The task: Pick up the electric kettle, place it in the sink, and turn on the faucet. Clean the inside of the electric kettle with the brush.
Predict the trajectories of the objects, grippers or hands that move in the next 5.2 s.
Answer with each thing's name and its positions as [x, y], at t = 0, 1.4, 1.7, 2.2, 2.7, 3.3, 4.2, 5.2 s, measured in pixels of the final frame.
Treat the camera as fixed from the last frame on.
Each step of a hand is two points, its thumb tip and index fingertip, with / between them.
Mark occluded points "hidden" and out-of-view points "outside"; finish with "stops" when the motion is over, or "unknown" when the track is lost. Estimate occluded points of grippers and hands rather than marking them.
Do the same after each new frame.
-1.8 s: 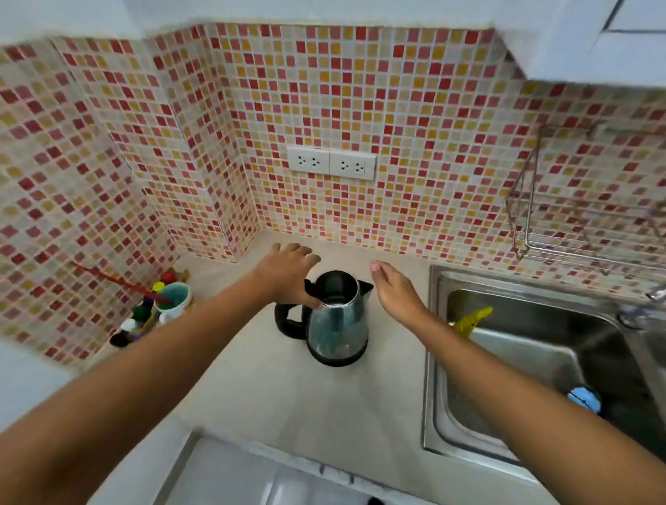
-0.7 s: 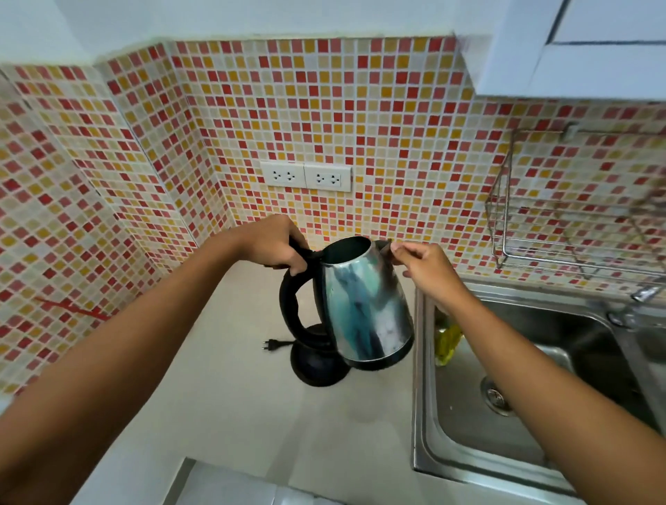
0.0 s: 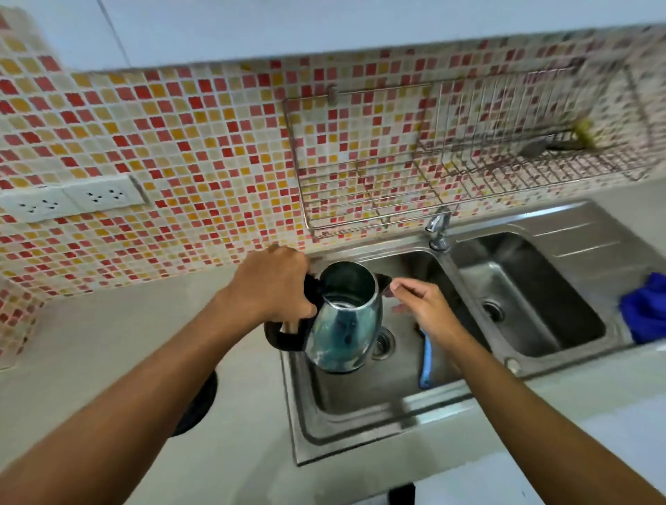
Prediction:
steel electric kettle with black handle: [340, 318] [406, 297] [406, 298] [407, 298] [412, 298] stops
blue dish brush: [427, 354] [427, 354] [431, 334] [448, 311] [443, 279] [420, 286] hidden [427, 274]
left hand: [312, 307]/[298, 287] [397, 302]/[381, 296] [398, 304]/[379, 295] [403, 313]/[373, 290] [407, 311]/[384, 291] [411, 312]/[391, 293] stops
right hand: [395, 288]/[387, 285] [439, 314]/[436, 314] [425, 363]/[416, 359] [450, 329]/[452, 317] [452, 291]/[446, 283] [421, 290]/[418, 291] [424, 287]/[421, 288] [435, 279]/[431, 268]

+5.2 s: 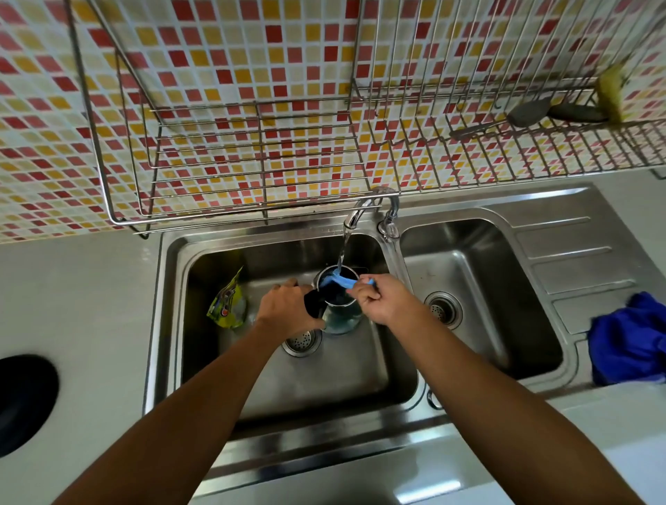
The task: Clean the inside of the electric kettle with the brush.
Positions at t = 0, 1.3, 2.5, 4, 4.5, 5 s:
right hand: [361, 283]/[357, 271] [345, 292]/[350, 286] [348, 295]/[349, 291] [369, 288]/[372, 278] [340, 294]/[336, 296] [373, 252]/[380, 271]

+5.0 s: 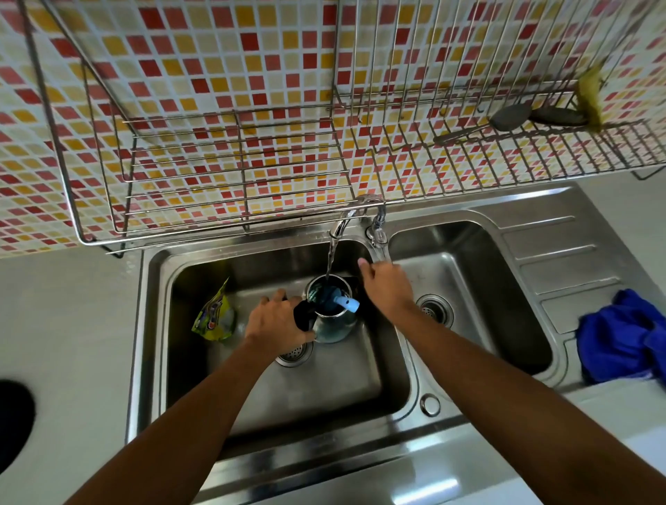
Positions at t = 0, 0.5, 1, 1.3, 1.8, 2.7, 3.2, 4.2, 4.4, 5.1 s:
blue dish brush: [339, 300] [339, 300] [331, 299] hidden hidden [330, 296] [331, 285] [330, 305] stops
right hand: [361, 259]/[369, 278] [388, 231]/[386, 260] [344, 317]/[337, 295] [338, 294]/[336, 290] [331, 298]/[331, 293] [340, 298]/[339, 292] [334, 285]/[343, 275] [343, 310]/[336, 308] [342, 305]/[338, 297] [328, 307]/[330, 304]

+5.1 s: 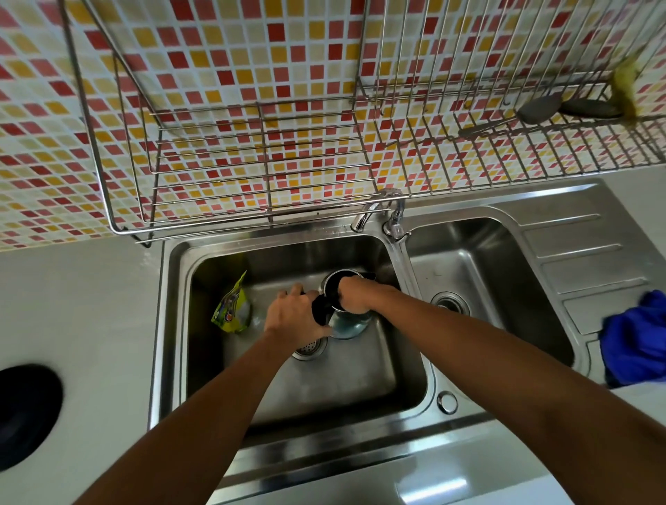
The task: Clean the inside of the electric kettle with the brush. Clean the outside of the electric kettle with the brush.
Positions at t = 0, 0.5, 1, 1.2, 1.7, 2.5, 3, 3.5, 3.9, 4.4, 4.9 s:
steel electric kettle with black handle: [342, 307] [343, 307] [341, 311] [338, 314] [332, 313] [324, 307] [321, 302] [325, 299] stops
blue dish brush: [347, 303] [347, 304] [376, 305] [379, 312] [359, 296] [372, 311] [353, 303] [317, 308] [358, 328] [358, 326] [320, 306]
left hand: [335, 326]/[319, 304] [335, 326]/[317, 300] [333, 324]/[314, 324] [321, 324]/[312, 327] [305, 324]/[305, 326] [299, 313]/[287, 321] [303, 303]/[286, 311] [300, 298]/[288, 308] [307, 300]/[294, 311] [306, 294]/[294, 305] [300, 294]/[290, 307]
right hand: [345, 301]/[346, 298] [361, 298]/[360, 303] [398, 330]/[392, 311] [397, 336]/[393, 323] [379, 317]/[376, 307] [378, 331]/[383, 315] [351, 333]/[356, 312] [329, 343]/[334, 318] [357, 352]/[357, 344] [350, 343]/[355, 318] [326, 337]/[329, 309]

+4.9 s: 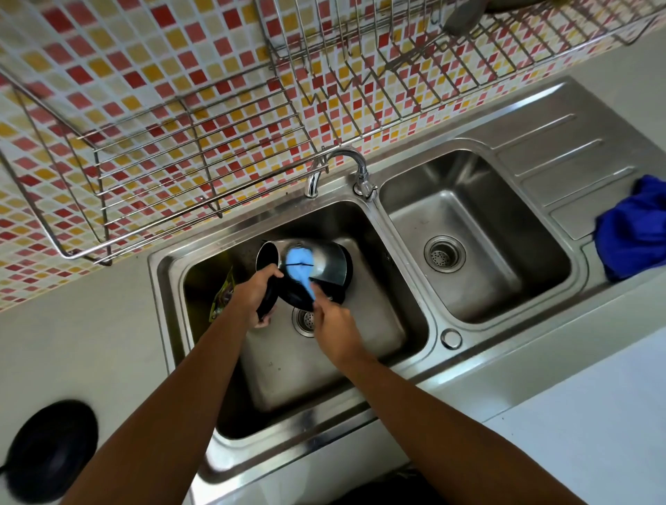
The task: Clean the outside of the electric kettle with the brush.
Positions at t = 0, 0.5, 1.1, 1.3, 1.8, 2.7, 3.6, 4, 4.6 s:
steel electric kettle with black handle: [307, 271] [299, 269] [302, 271] [304, 271] [302, 272] [306, 274] [313, 277] [316, 280] [319, 288]
blue dish brush: [306, 280] [339, 283] [319, 282] [334, 278] [324, 291] [332, 292] [356, 274] [345, 272] [352, 267]
left hand: [283, 274]/[278, 289] [280, 276]/[276, 290] [284, 280]/[280, 295] [288, 281]/[284, 295] [278, 287]/[275, 302] [291, 301]/[287, 307] [295, 303]/[288, 292] [298, 309]/[291, 292] [292, 324]/[281, 300]
right hand: [318, 308]/[316, 281] [340, 302]/[342, 284] [336, 300]/[334, 281] [332, 299]/[327, 277] [334, 314]/[330, 294] [346, 314]/[341, 297] [365, 288]/[359, 275] [362, 290]/[353, 276] [363, 278]/[355, 266]

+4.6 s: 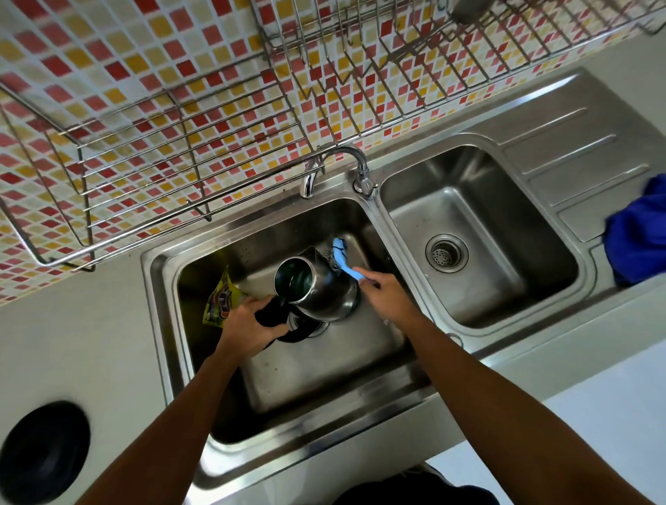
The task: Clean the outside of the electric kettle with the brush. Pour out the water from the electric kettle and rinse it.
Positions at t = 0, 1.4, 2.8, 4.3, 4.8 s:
steel electric kettle with black handle: [316, 289] [317, 300] [237, 372] [204, 335] [270, 332]
blue dish brush: [350, 271] [371, 299] [378, 319] stops
left hand: [288, 328]/[277, 301] [270, 295]/[271, 294] [261, 305]/[245, 311] [277, 282]/[248, 273] [293, 277]/[274, 278]
right hand: [362, 280]/[354, 267] [366, 321]/[366, 288] [286, 278]/[284, 275] [300, 285]/[298, 282] [320, 253]/[317, 248]

